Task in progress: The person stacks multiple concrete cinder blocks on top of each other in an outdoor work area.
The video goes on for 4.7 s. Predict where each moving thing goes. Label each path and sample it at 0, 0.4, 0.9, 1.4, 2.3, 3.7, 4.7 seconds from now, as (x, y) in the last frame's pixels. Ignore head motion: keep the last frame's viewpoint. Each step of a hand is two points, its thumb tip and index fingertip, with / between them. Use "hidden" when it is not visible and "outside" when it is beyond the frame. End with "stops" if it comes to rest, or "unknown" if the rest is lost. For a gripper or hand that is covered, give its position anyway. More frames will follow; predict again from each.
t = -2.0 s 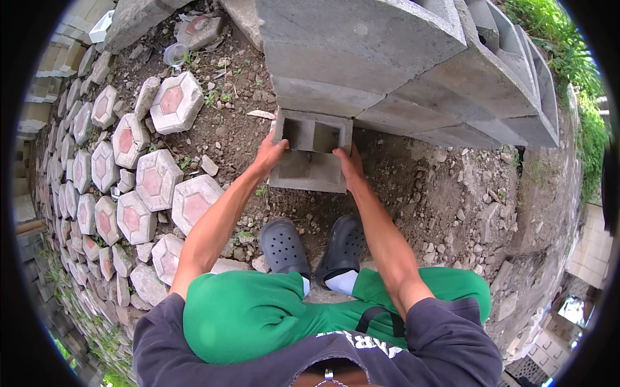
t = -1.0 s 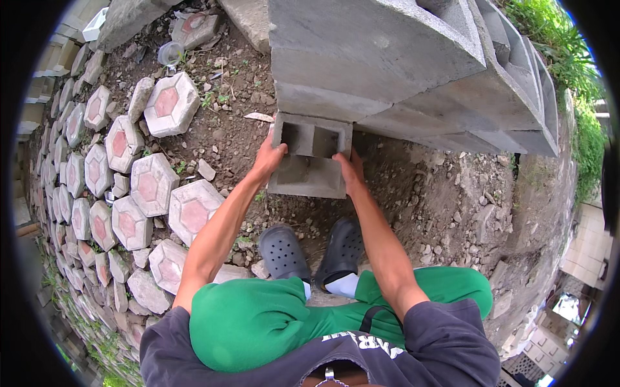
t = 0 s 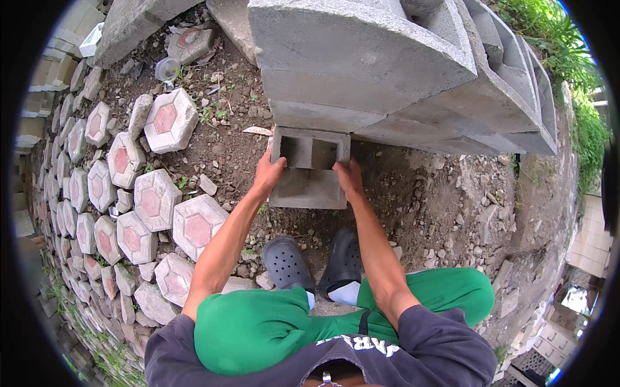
right hand: (336, 165)/(338, 160) (335, 164)/(341, 155) (361, 151)/(369, 137) unknown

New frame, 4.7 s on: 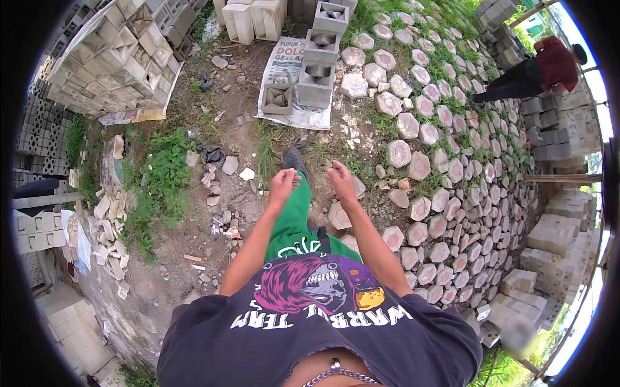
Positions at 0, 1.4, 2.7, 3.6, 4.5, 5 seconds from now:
grey concrete breeze block: (316, 78) (316, 78) (321, 85) (315, 66) (228, 190) (258, 232)
left hand: (292, 169)/(297, 174) (307, 72)/(304, 70) (307, 81)/(304, 81) (294, 66)/(290, 65) (233, 219)/(234, 223) (283, 241)/(285, 245)
right hand: (330, 169)/(334, 161) (332, 81)/(337, 82) (336, 83)/(344, 80) (332, 61)/(334, 51) (213, 171)/(199, 172) (234, 231)/(226, 246)

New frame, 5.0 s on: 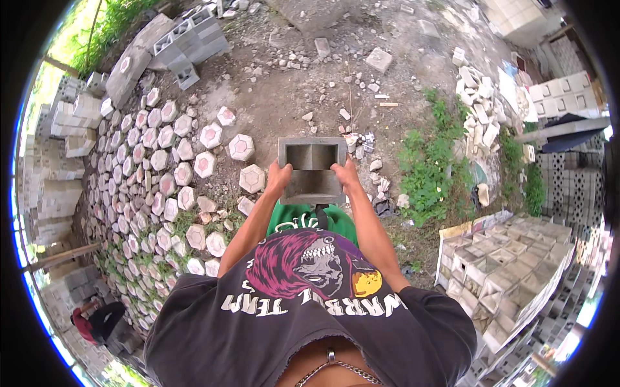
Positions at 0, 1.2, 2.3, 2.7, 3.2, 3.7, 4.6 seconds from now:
grey concrete breeze block: (312, 169) (226, 82) (192, 47) (176, 54) (175, 57) (189, 75) (189, 77)
left hand: (289, 166)/(288, 161) (212, 92)/(211, 92) (182, 57)/(181, 59) unknown
right hand: (333, 167)/(340, 149) (238, 73)/(243, 64) (199, 38)/(202, 35) (183, 46)/(189, 41) (182, 49)/(187, 45) (195, 70)/(198, 67) (196, 72)/(198, 69)

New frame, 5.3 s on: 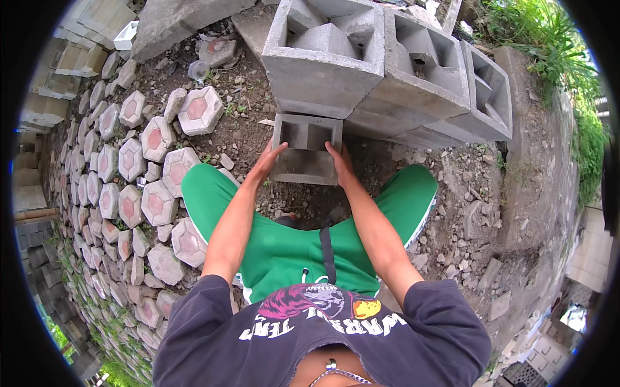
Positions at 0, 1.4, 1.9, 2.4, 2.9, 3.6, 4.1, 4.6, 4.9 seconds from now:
left hand: (285, 145)/(282, 135) (283, 142)/(282, 135) (272, 140)/(288, 145) (273, 139)/(290, 145) (273, 142)/(286, 148) (350, 248)/(356, 257) (498, 371)/outside unknown
right hand: (328, 142)/(333, 138) (327, 150)/(334, 140) (343, 145)/(324, 148) (342, 145)/(326, 147) (344, 144)/(339, 149) (428, 248)/(411, 228) (542, 336)/(501, 367) (557, 349)/(551, 345) (526, 384)/(524, 378)

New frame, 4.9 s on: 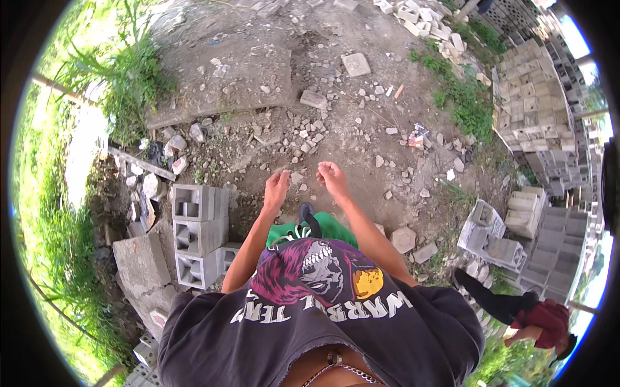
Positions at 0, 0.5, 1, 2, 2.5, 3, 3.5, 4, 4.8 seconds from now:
left hand: (286, 171)/(288, 184) (342, 156)/(336, 167) (375, 131)/(371, 136) (456, 206)/(454, 205) (480, 215)/(470, 215) (511, 221)/(500, 223) (515, 238)/(509, 239) (529, 245)/(525, 245) (514, 245)/(512, 238)
right hand: (321, 166)/(319, 166) (370, 172)/(368, 171) (397, 160)/(395, 160) (454, 237)/(452, 236) (467, 238)/(464, 237) (501, 245)/(496, 239) (510, 263)/(507, 258) (522, 270)/(520, 267) (510, 265)/(503, 269)

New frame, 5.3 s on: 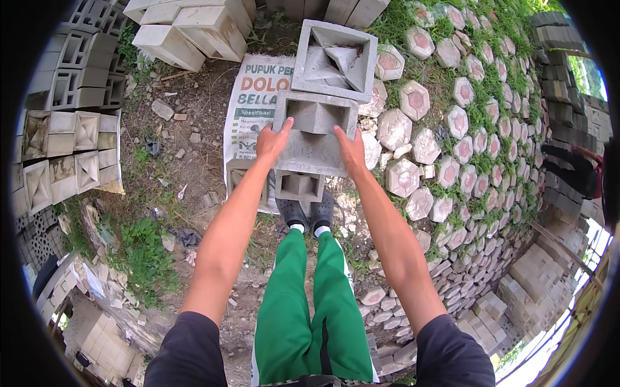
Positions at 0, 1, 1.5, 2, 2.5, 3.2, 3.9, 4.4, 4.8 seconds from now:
grey concrete breeze block: (314, 134) (306, 206) (297, 325) (257, 341) (251, 367) outside outside outside outside
left hand: (290, 120)/(277, 124) (272, 202)/(269, 198) (265, 335)/(237, 285) (232, 351)/(201, 307) (239, 376)/(225, 350) outside/(250, 384) outside outside outside
right hand: (336, 128)/(352, 124) (343, 201)/(358, 176) (343, 317)/(363, 273) (289, 336)/(291, 285) (261, 356)/(253, 327) (222, 384)/(215, 368) outside/(259, 386) outside outside

